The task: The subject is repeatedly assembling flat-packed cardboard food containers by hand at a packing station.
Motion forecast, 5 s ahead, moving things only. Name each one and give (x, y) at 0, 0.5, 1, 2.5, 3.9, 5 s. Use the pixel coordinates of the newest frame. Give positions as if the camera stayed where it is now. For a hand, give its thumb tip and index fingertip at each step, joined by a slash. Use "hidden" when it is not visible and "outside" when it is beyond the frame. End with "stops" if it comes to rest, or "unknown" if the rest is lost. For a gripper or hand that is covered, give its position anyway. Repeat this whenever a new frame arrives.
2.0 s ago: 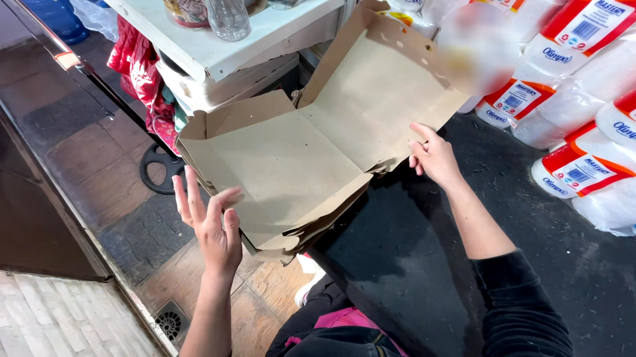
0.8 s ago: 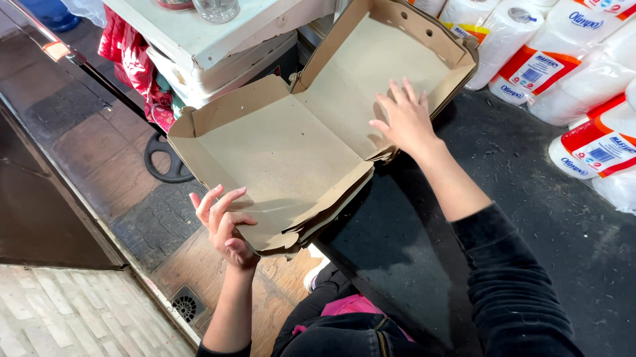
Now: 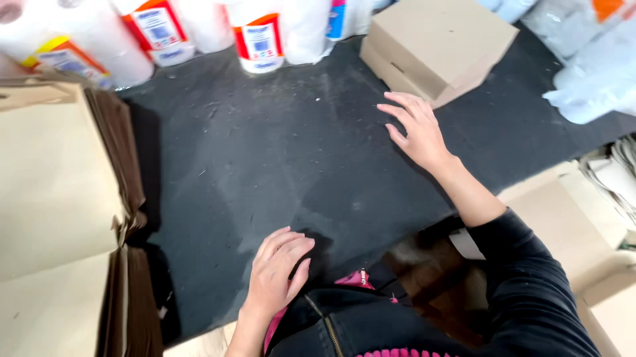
brown cardboard clamshell box: (441, 45) (441, 45) (428, 33) (286, 120) (281, 118) (282, 116)
left hand: (304, 257)/(310, 246) (325, 246)/(332, 234) (330, 240)/(336, 228) (293, 157)/(275, 120) (222, 172)/(195, 127) (226, 173)/(198, 134)
right hand: (388, 123)/(378, 108) (448, 102)/(434, 78) (441, 75)/(428, 59) (346, 116)/(346, 84) (356, 104)/(363, 105) (362, 134)/(367, 109)

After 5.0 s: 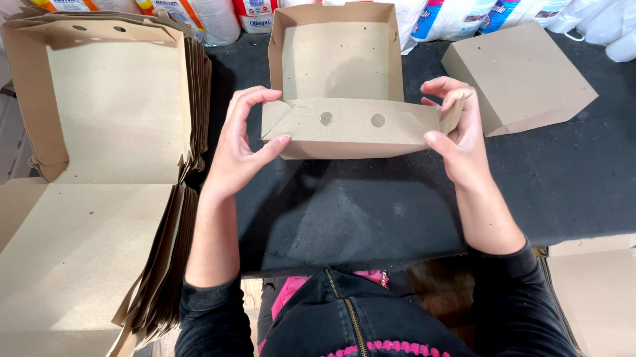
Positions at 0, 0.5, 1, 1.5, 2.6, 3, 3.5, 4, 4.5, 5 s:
brown cardboard clamshell box: (346, 101) (342, 109) (340, 134) (335, 142) (355, 126) (353, 125) (353, 124) (348, 126) (308, 136) (307, 136)
left hand: (290, 135)/(276, 92) (281, 122)/(281, 133) (292, 174)/(280, 163) (283, 255)/(279, 254) (305, 174)/(300, 172) (307, 167)/(299, 168) (305, 167)/(299, 168) (294, 162)/(287, 165) (273, 181)/(260, 165) (364, 181)/(366, 165)
right hand: (433, 130)/(443, 108) (409, 133)/(428, 117) (493, 103)/(473, 84) (394, 94)/(392, 96) (405, 183)/(386, 175) (342, 188)/(339, 173) (342, 177)/(335, 178) (393, 190)/(397, 174) (365, 184)/(360, 182) (433, 174)/(426, 171)

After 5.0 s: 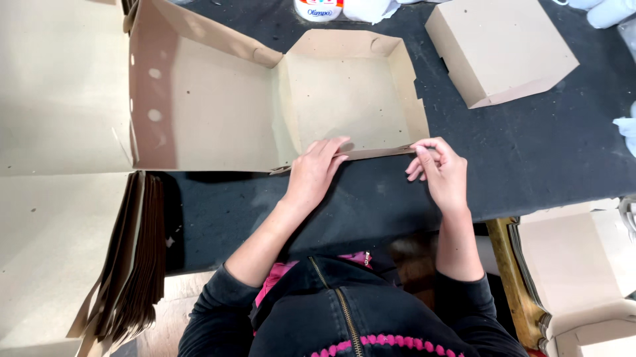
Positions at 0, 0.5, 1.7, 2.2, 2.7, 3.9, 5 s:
brown cardboard clamshell box: (282, 111) (282, 113) (291, 108) (296, 84) (304, 39) (298, 78) (298, 77)
left hand: (346, 159)/(347, 142) (342, 155)/(344, 154) (352, 53)/(339, 56) unknown
right hand: (417, 150)/(410, 147) (407, 150)/(400, 150) (466, 152)/(441, 156) (477, 151)/(448, 152) (346, 226)/(335, 172) (374, 134)/(372, 137) (367, 132)/(385, 139)

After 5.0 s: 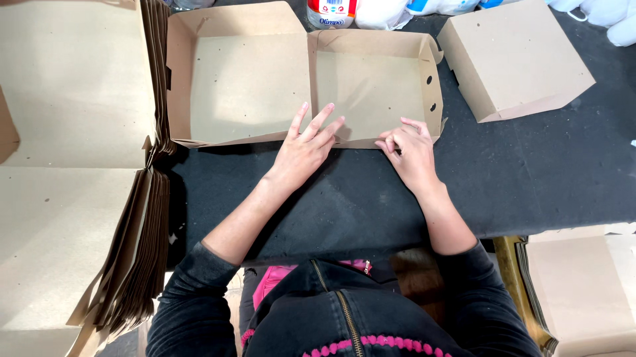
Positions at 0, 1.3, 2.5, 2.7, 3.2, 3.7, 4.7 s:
brown cardboard clamshell box: (310, 87) (327, 104) (346, 126) (348, 129) (348, 130) (298, 131) (83, 167)
left hand: (332, 136)/(328, 137) (203, 161)/(204, 158) (199, 181)/(203, 164) (199, 187)/(198, 164) (196, 188)/(188, 158) (99, 292)/(78, 250) outside
right hand: (376, 143)/(393, 152) (275, 161)/(262, 155) (331, 203)/(321, 203) (423, 158)/(415, 152) (436, 170)/(448, 156) (433, 138)/(439, 103) (156, 102)/(140, 73)

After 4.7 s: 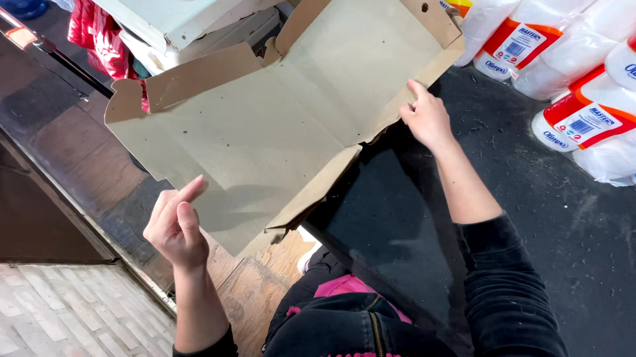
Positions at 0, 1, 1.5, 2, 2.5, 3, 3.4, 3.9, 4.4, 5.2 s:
brown cardboard clamshell box: (313, 111) (303, 92) (298, 88) (300, 85) (313, 110) (351, 123) stops
brown cardboard clamshell box: outside outside outside outside outside outside outside outside outside (569, 224)
left hand: (186, 202)/(201, 180) (201, 178)/(228, 201) (204, 182)/(228, 202) (221, 187)/(237, 181) (204, 234)/(199, 220) (420, 262)/(430, 257) (484, 304)/(511, 290) (483, 288)/(501, 282) (495, 288)/(510, 284) (586, 273)/(635, 263)
right hand: (405, 108)/(409, 83) (354, 8)/outside outside unknown

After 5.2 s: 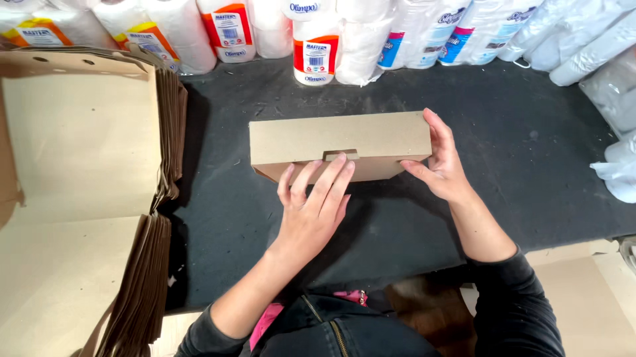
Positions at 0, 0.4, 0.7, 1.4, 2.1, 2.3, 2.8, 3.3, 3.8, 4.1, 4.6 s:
brown cardboard clamshell box: (341, 146) (352, 142) (353, 139) (350, 123) (346, 127) (344, 123) (342, 130) (340, 133) (343, 155) (341, 160) (357, 135)
left hand: (344, 189)/(350, 165) (358, 177)/(360, 150) (361, 172)/(361, 144) (304, 180)/(287, 131) (304, 172)/(289, 128) (303, 172)/(286, 128) (285, 152)/(285, 142) (287, 141)/(288, 157) (296, 197)/(280, 192) (304, 263)/(311, 228) (271, 217)/(275, 210)
right hand: (408, 159)/(432, 109) (444, 152)/(437, 124) (450, 148)/(430, 127) (422, 142)/(421, 133) (425, 141)/(423, 152) (435, 127)/(432, 141) (424, 165)/(444, 141) (421, 164)/(438, 144) (486, 128)/(462, 115) (402, 97)/(396, 98) (458, 113)/(452, 113)

